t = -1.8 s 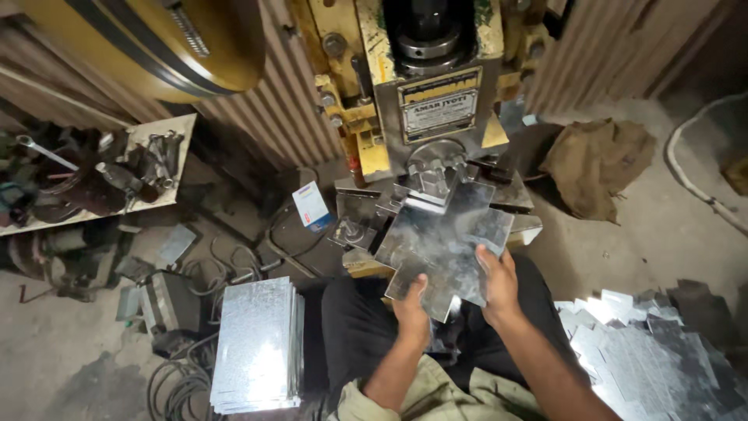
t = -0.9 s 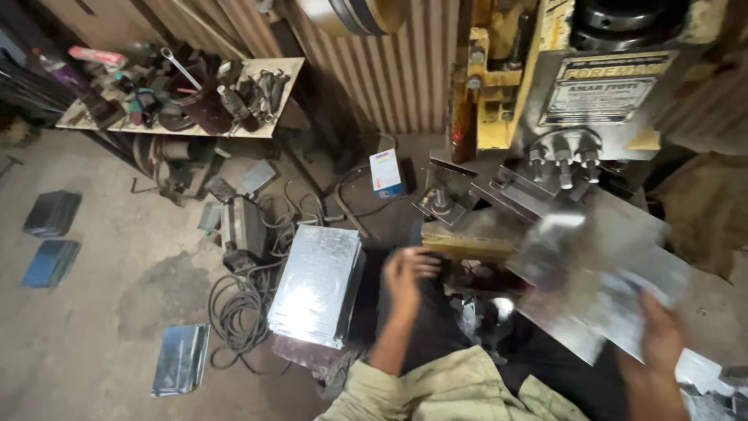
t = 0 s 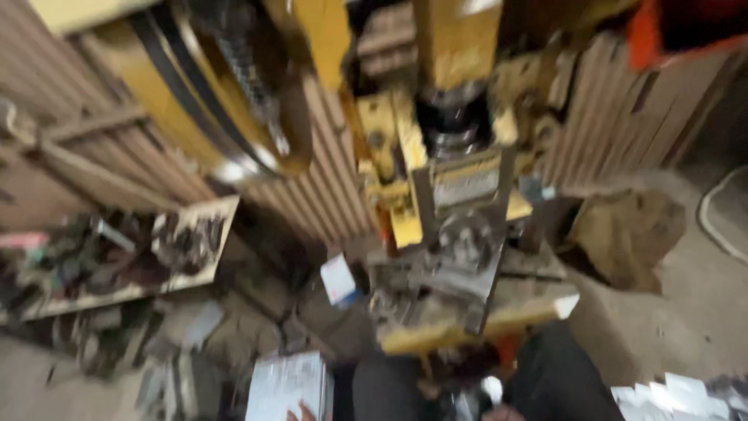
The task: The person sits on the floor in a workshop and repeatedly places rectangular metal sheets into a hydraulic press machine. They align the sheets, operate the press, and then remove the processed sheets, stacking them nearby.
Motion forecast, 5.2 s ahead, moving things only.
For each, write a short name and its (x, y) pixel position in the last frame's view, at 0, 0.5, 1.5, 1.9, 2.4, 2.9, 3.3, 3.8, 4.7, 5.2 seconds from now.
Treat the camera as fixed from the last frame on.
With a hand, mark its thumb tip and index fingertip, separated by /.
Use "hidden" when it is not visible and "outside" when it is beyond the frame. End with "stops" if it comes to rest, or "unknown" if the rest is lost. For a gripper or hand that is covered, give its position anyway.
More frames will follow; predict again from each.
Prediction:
galvanized metal sheet: (286, 392) (285, 384) outside outside outside outside (297, 419) (482, 352) (488, 306) (474, 350)
left hand: (318, 376)/(285, 364) (321, 370)/(287, 374) outside outside outside outside outside (426, 396)/(411, 380) (461, 339)/(477, 318) (472, 407)/(463, 388)
right hand: (482, 388)/(477, 386) (468, 378)/(462, 377) (476, 420)/(469, 417) (472, 418)/(465, 416) (480, 418)/(472, 417) (473, 418)/(468, 418) outside (508, 412)/(511, 393) (511, 336)/(503, 325) (517, 379)/(515, 365)

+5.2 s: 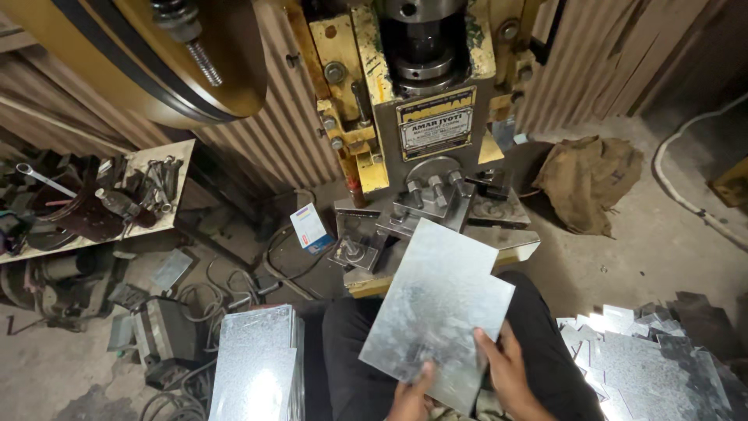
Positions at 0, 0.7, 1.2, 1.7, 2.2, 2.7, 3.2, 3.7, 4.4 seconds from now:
galvanized metal sheet: (436, 313) (440, 276) (475, 307) (443, 285) (449, 263) (448, 300) (455, 314) (441, 272) hidden
galvanized metal sheet: (254, 384) (254, 384) (254, 384) (254, 384) (254, 384) (254, 384) (254, 384) (254, 384) outside
left hand: (434, 363)/(427, 345) (449, 308)/(436, 290) (418, 420)/(450, 389) (472, 396)/(460, 358) (432, 326)/(455, 292) (422, 346)/(433, 323) (439, 370)/(428, 343) (428, 302)/(420, 289) outside
right hand: (477, 336)/(476, 321) (501, 271)/(516, 250) (490, 345)/(507, 321) (472, 299)/(473, 284) (476, 273)/(477, 258) (506, 298)/(479, 295) (487, 325)/(491, 306) (476, 259)/(476, 250) (605, 331)/(608, 332)

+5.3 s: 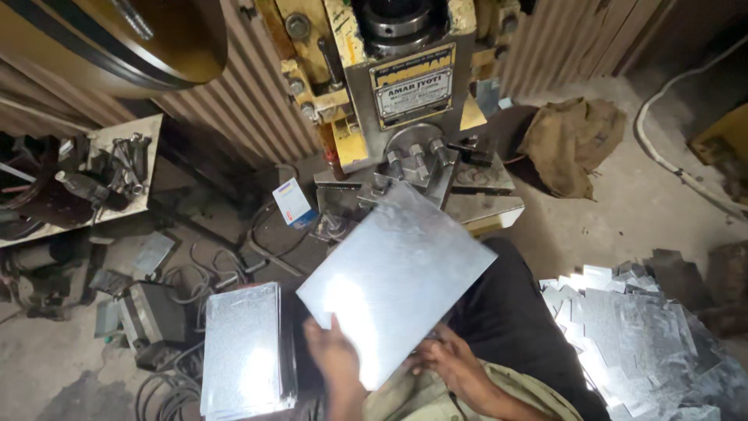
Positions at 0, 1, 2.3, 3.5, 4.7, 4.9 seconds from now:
galvanized metal sheet: (395, 281) (424, 235) (415, 258) (440, 275) (418, 277) (432, 277)
left hand: (334, 323)/(326, 314) (413, 273)/(425, 246) (416, 290)/(400, 268) (404, 344)/(423, 310) (388, 319)/(394, 307) (413, 326)/(407, 304)
right hand: (436, 346)/(421, 329) (465, 245)/(455, 238) (456, 257)/(457, 241) (469, 288)/(474, 273) (452, 294)/(448, 281) (467, 287)/(465, 272)

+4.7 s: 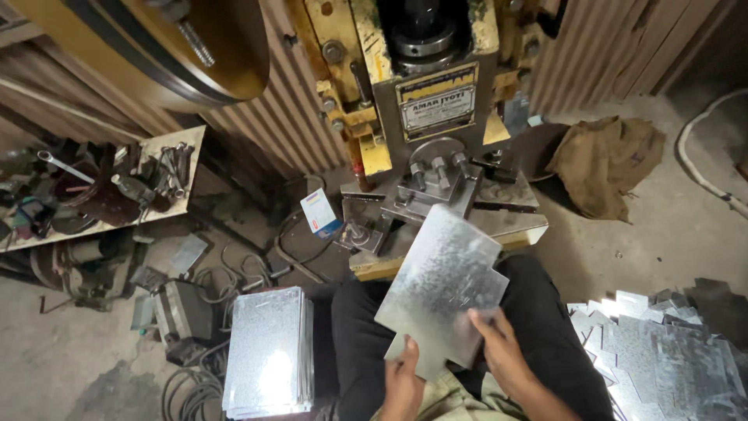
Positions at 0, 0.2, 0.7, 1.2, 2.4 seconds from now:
galvanized metal sheet: (442, 292) (455, 293) (453, 247) (487, 260) hidden
left hand: (412, 336)/(418, 325) (437, 344)/(431, 322) (437, 278)/(427, 265) (339, 328)/(334, 319) (351, 391)/(371, 385)
right hand: (477, 314)/(474, 302) (493, 308)/(491, 293) (493, 239)/(490, 232) (532, 257)/(528, 254) (419, 359)/(415, 355)

